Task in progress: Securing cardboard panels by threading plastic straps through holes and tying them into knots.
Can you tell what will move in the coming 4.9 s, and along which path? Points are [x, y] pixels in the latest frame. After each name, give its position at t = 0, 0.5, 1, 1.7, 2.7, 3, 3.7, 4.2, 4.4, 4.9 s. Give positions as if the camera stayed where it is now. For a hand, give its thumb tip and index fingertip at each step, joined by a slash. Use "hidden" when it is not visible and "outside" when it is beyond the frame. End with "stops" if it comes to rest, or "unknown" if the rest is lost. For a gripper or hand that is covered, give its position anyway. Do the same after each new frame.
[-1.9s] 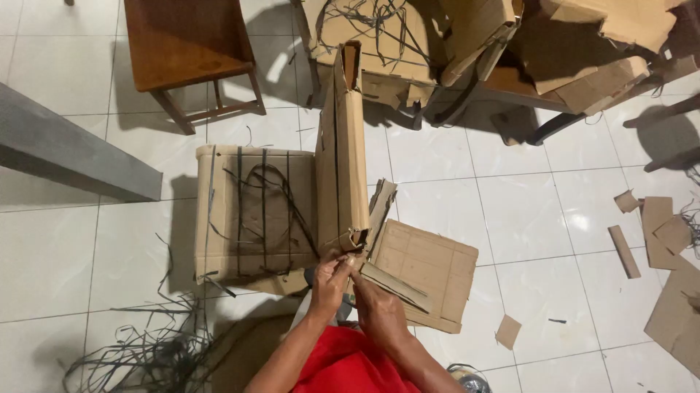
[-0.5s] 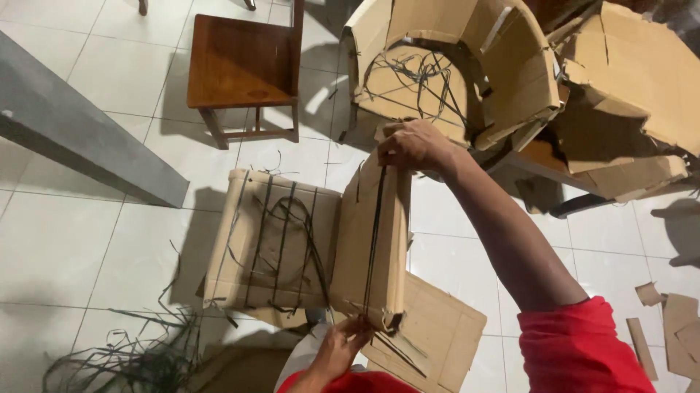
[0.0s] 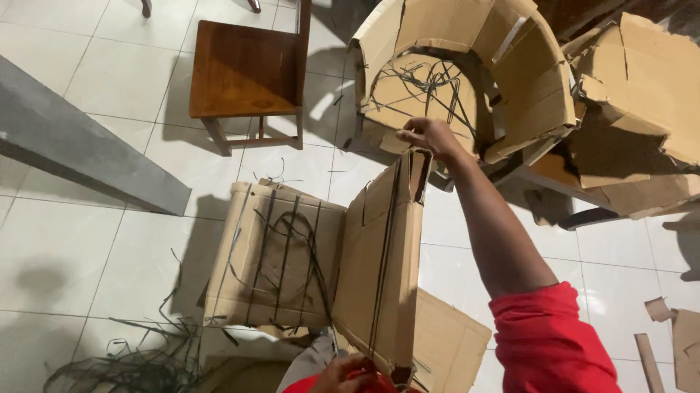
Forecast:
black plastic strap: [386, 246] [384, 248] [378, 254] [371, 245] [381, 251] [370, 250] [367, 231] [385, 185] stops
left hand: [369, 380]/[378, 369] [367, 374]/[376, 365] [358, 373]/[364, 369] [344, 366]/[352, 353] [354, 388]/[358, 392] [337, 327]/[343, 338] [353, 287]/[342, 261] [386, 186]/[392, 169] [386, 179]/[398, 175] [388, 179]/[398, 177]
right hand: [398, 137]/[402, 137] [423, 164]/[418, 171] [423, 231]/[415, 230] [406, 243]/[400, 238] [409, 264]/[406, 255] [403, 269]/[403, 259] [409, 276]/[408, 270] [409, 291]/[406, 276] [414, 281]/[414, 271] [413, 229]/[425, 212]

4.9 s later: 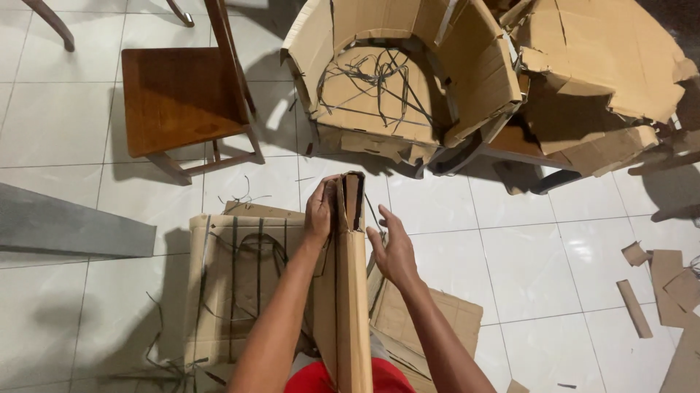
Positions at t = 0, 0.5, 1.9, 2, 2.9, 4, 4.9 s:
black plastic strap: [332, 186] [333, 178] [327, 190] [327, 192] [337, 177] [345, 166] [349, 157]
left hand: [333, 181]/[346, 176] [334, 177]/[346, 173] [334, 214]/[330, 199] [333, 220]/[323, 204] [324, 165]/[322, 162] [338, 172]/[348, 163] [349, 157]/[350, 152]
right hand: [369, 229]/[380, 207] [366, 181]/[357, 174] [364, 171]/[359, 186] [364, 173]/[360, 185] [355, 165]/[355, 171] [357, 148]/[355, 162] [356, 142]/[361, 154]

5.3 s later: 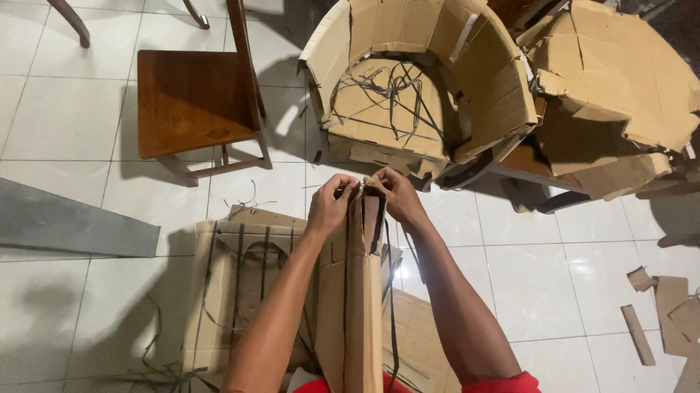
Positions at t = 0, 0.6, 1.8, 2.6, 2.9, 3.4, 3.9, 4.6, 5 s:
black plastic strap: [359, 186] [338, 205] [327, 284] [331, 310] [330, 318] [333, 327] [331, 337] [331, 338] [325, 338]
left hand: [355, 184]/[357, 184] [331, 212]/[327, 193] [311, 372]/[325, 374] outside outside outside outside outside outside
right hand: [368, 180]/[370, 185] [391, 234]/[394, 214] [382, 330]/[377, 317] outside outside outside outside outside outside

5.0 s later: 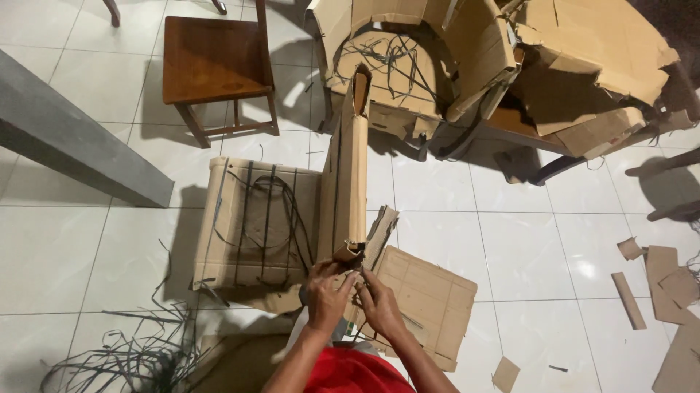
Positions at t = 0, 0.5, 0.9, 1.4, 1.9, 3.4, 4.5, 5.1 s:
left hand: [353, 273]/[347, 265] [341, 272]/[342, 266] [341, 270]/[340, 262] [335, 270]/[332, 274] [352, 276]/[362, 272] [335, 282]/[338, 275] [338, 277]/[340, 276] [340, 269]/[343, 264]
right hand: [360, 286]/[356, 267] [355, 286]/[357, 269] [353, 294]/[349, 280] [347, 302]/[343, 292] [347, 308]/[344, 281] [347, 268]/[346, 271] [352, 278]/[348, 270] [349, 272]/[347, 275]

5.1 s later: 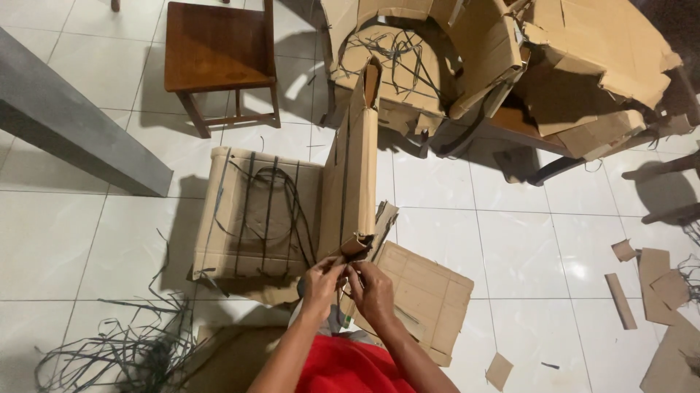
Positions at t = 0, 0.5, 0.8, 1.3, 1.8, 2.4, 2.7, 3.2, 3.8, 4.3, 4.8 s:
left hand: [342, 265]/[345, 261] [343, 262]/[340, 255] [345, 263]/[348, 267] [343, 265]/[345, 264] [340, 271]/[345, 264] [325, 292]/[320, 298] [271, 268]/[273, 286] [226, 263]/[236, 271] [340, 275]/[341, 271] [334, 250]/[346, 260] [318, 228]/[322, 254]

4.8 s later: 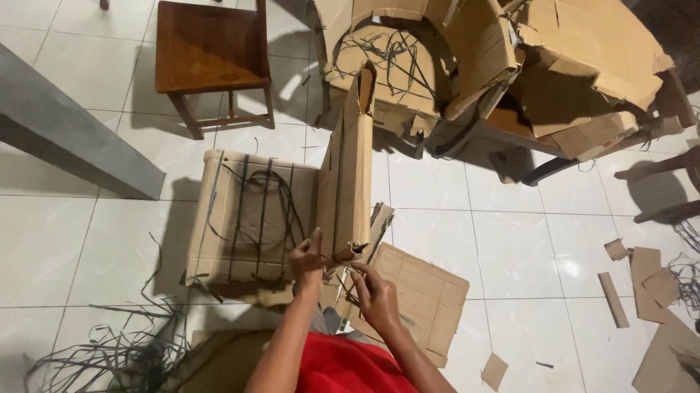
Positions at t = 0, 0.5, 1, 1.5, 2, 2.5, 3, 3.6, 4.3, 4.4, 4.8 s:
left hand: [314, 231]/[318, 258] [325, 220]/[327, 225] [318, 218]/[316, 241] [328, 229]/[324, 241] [325, 244]/[321, 256] [338, 277]/[333, 287] [335, 263]/[336, 269] [332, 270]/[333, 268] [319, 272]/[326, 263] [318, 272]/[322, 267] [314, 259]/[308, 261]
right hand: [353, 275]/[352, 264] [360, 290]/[349, 273] [357, 280]/[350, 271] [361, 276]/[352, 269] [357, 276]/[347, 267] [343, 279]/[338, 266] [342, 279]/[337, 274] [341, 271]/[342, 270] [326, 275]/[323, 273] [328, 276]/[325, 272] [348, 272]/[351, 265]

